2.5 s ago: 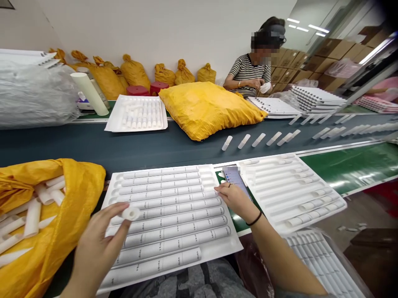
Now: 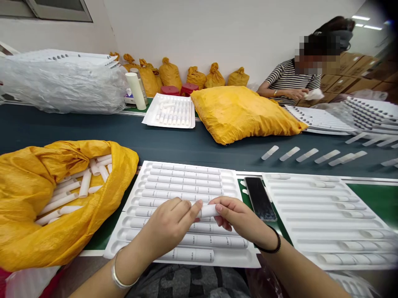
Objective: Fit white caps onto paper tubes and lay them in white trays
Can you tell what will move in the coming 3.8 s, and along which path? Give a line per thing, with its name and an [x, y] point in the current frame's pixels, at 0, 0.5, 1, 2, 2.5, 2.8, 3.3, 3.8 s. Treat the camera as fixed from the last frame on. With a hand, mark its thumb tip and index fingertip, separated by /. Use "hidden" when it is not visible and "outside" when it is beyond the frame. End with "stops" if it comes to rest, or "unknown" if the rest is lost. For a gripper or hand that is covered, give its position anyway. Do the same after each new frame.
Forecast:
white tube: [205, 211] [216, 169] [247, 152] [262, 149] stops
white tube: hidden hidden [92, 159] [196, 196] [208, 162] [242, 151] [248, 152] [248, 152]
white tube: hidden hidden hidden hidden hidden hidden [154, 182] [191, 190]
white printed paper tube: hidden hidden hidden hidden hidden hidden [215, 178] [209, 186]
left hand: [193, 216]/[203, 202] [139, 183]/[133, 173] [105, 165]/[102, 163] [192, 203]/[191, 197] [147, 191]/[147, 174] [101, 185]/[101, 183] [155, 183]/[154, 174] [183, 199]/[189, 186]
right hand: [215, 203]/[210, 211] [221, 178]/[222, 175] [229, 165]/[229, 165] [211, 201]/[203, 191] [216, 171]/[217, 167] [239, 157]/[243, 156] [220, 179]/[217, 177] [215, 192]/[204, 183]

